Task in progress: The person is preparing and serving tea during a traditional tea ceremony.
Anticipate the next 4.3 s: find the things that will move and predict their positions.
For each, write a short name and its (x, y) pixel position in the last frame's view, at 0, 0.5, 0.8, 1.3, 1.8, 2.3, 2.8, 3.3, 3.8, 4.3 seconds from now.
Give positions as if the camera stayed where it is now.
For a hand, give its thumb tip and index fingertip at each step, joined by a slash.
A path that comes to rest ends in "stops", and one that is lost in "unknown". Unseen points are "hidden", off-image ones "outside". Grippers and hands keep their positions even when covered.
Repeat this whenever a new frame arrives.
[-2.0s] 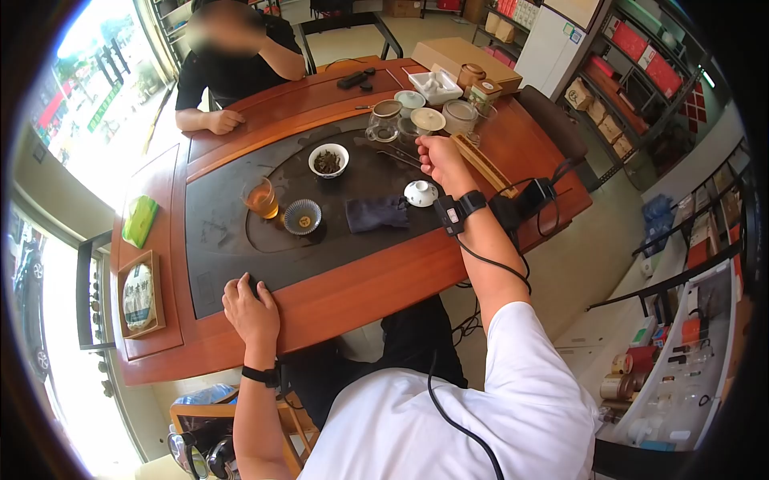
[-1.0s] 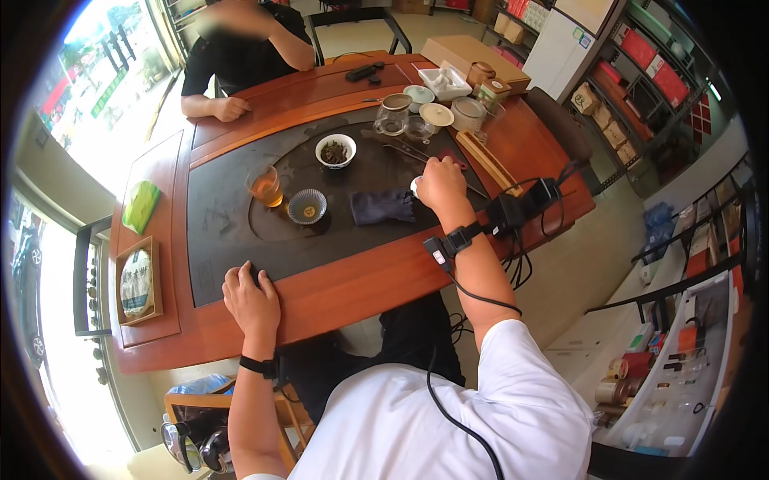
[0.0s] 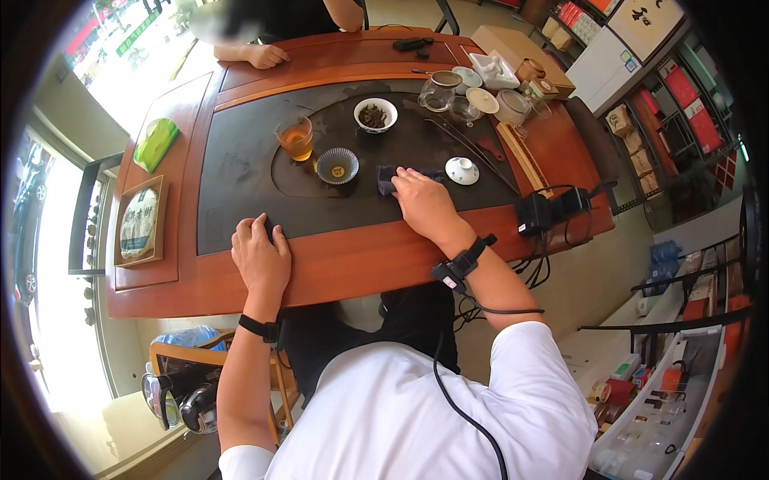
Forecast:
dark blue-grey tea cloth: (394, 179) (354, 215) (302, 220) (461, 219) (298, 252) (433, 243) (217, 237) (377, 228) (466, 212) (472, 210)
left hand: (275, 229)/(262, 215) (256, 224)/(254, 216) (247, 225)/(254, 219) (253, 223)/(258, 219) (239, 225)/(250, 220) (254, 213)/(263, 215) (172, 261)/(187, 255) (225, 224)/(235, 225) (263, 206)/(261, 210) (274, 216)/(250, 202)
right hand: (397, 194)/(397, 180) (329, 244)/(323, 214) (301, 260)/(284, 236) (439, 240)/(437, 214) (290, 304)/(268, 284) (421, 279)/(407, 256) (213, 276)/(195, 265) (375, 255)/(361, 227) (458, 232)/(459, 205) (465, 227)/(469, 200)

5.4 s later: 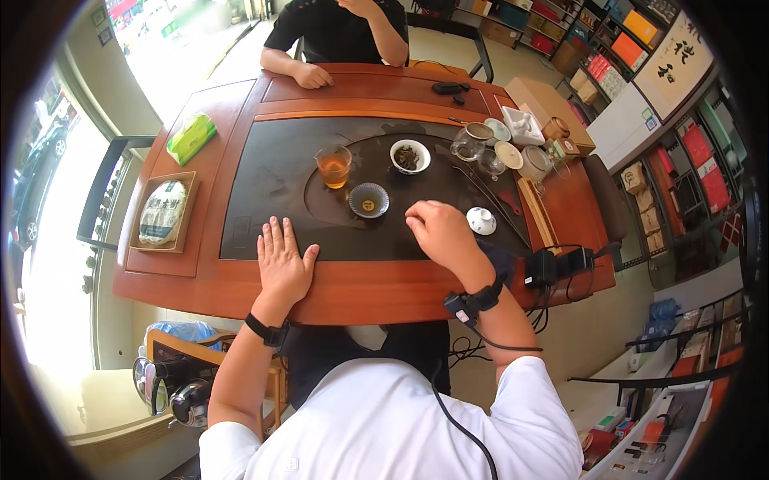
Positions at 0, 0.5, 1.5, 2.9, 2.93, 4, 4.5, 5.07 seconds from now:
blue ribbed teacup: (369, 200) (369, 200) (385, 198) hidden hidden (403, 238) (370, 204) (368, 201)
right hand: (410, 219)/(413, 220) (361, 222)/(384, 174) (386, 227)/(386, 174) (428, 384)/(372, 315) (429, 385)/(374, 317) (417, 281)/(387, 197) (365, 226)/(379, 184) (379, 224)/(395, 179)

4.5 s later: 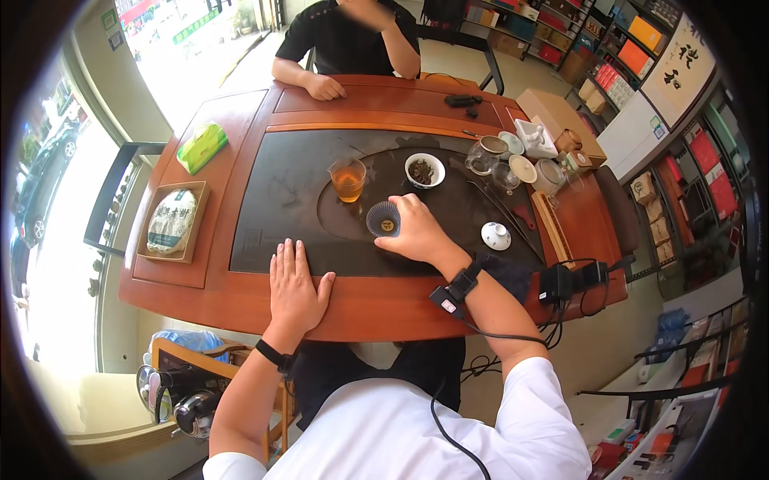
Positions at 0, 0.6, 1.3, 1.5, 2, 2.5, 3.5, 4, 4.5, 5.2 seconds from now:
dark blue-grey tea cloth: (507, 276) (507, 276) (496, 284) (453, 291) (394, 291) (266, 209) (285, 232) (333, 256) (330, 250) (311, 255)
left hand: (327, 274)/(296, 242) (331, 276)/(299, 245) (326, 276)/(299, 247) (336, 287)/(323, 257) (403, 321)/(400, 283) (288, 216)/(271, 192) (307, 262)/(291, 227) (335, 297)/(324, 259) (342, 296)/(329, 256) (316, 280)/(309, 243)
right hand: (380, 241)/(393, 199) (394, 240)/(411, 195) (472, 295)/(485, 272) (421, 311)/(428, 284) (447, 312)/(444, 283) (439, 317)/(435, 284) (437, 316)/(432, 286) (329, 310)/(331, 260) (333, 312)/(338, 257) (385, 329)/(376, 273)

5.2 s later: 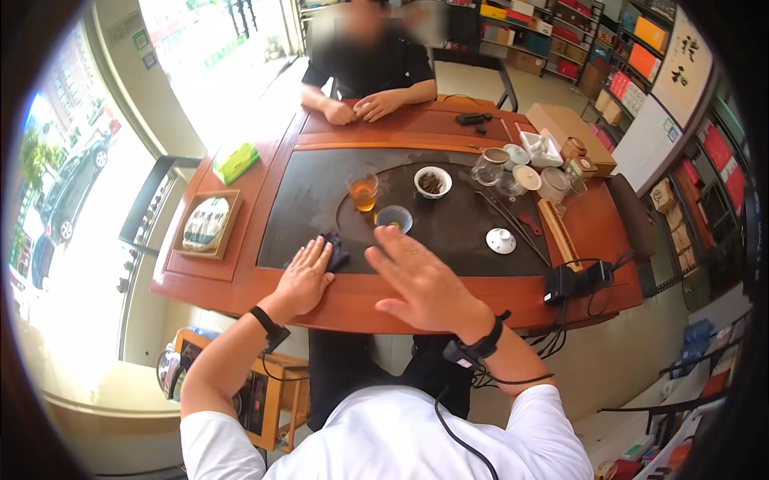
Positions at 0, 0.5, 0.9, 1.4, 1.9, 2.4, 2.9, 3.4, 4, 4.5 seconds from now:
dark blue-grey tea cloth: (328, 252) (310, 237) (308, 250) (342, 258) (399, 267) (396, 268) (380, 269) (386, 285) (381, 286) (374, 295)
left hand: (332, 275)/(327, 243) (323, 254)/(311, 226) (319, 266)/(301, 236) (351, 279)/(333, 245) (452, 323)/(454, 290) (358, 264)/(351, 251) (335, 262)/(324, 264) (355, 268)/(338, 260) (348, 255)/(341, 255) (317, 285)/(325, 258)
right hand: (381, 307)/(371, 252) (425, 308)/(428, 255) (408, 320)/(406, 268) (419, 330)/(420, 278) (467, 327)/(478, 281) (431, 304)/(426, 273) (440, 301)/(434, 294) (431, 289)/(442, 278) (438, 275)/(442, 271) (444, 302)/(428, 281)

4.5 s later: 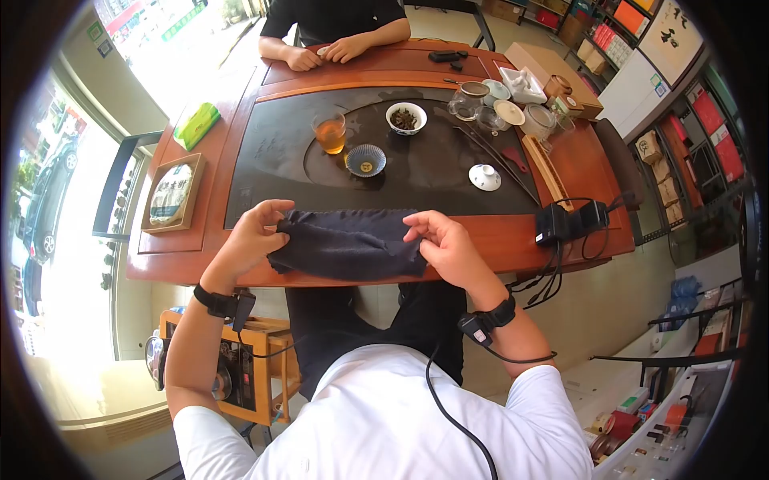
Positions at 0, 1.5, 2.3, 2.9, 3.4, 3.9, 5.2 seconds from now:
dark blue-grey tea cloth: (348, 244) (354, 246) (358, 235) (361, 232) (333, 224) (330, 226) (343, 225)
left hand: (286, 239)/(292, 209) (279, 248)/(286, 241) (293, 197)/(290, 189) (398, 288)/(401, 259) (340, 243)/(338, 239) (317, 236)/(302, 229) (334, 225)/(315, 221)
right hand: (428, 246)/(408, 223) (414, 273)/(415, 262) (430, 225)/(432, 215) (427, 223)/(432, 218) (370, 192)/(361, 200) (361, 209)/(365, 199) (361, 199)/(366, 190)

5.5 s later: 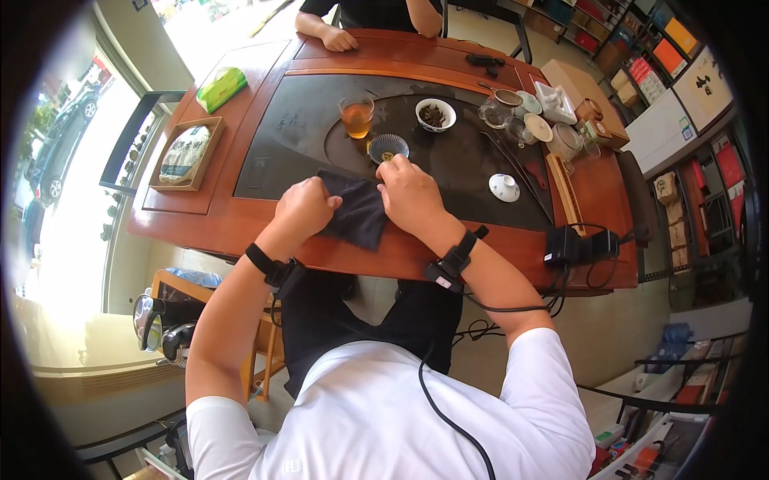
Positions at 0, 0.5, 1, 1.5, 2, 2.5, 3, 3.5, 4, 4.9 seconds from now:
dark blue-grey tea cloth: (353, 210) (352, 211) (332, 205) (370, 212) (366, 221) (301, 190) (308, 195) (300, 182) (274, 197) (257, 146)
left hand: (337, 201)/(323, 192) (343, 177)/(339, 169) (317, 216)/(300, 210) (357, 216)/(358, 196) (360, 219)/(342, 209) (285, 182)/(292, 171) (323, 218)/(313, 179) (310, 198)/(305, 164) (259, 227)/(233, 206) (244, 225)/(220, 206)
right hand: (374, 191)/(383, 185) (372, 251)/(381, 247) (340, 235)/(349, 184) (381, 224)/(393, 181) (367, 203)/(363, 167) (319, 183)/(303, 159) (337, 256)/(329, 216) (318, 211)/(316, 173) (280, 217)/(269, 186) (244, 167)/(243, 141)

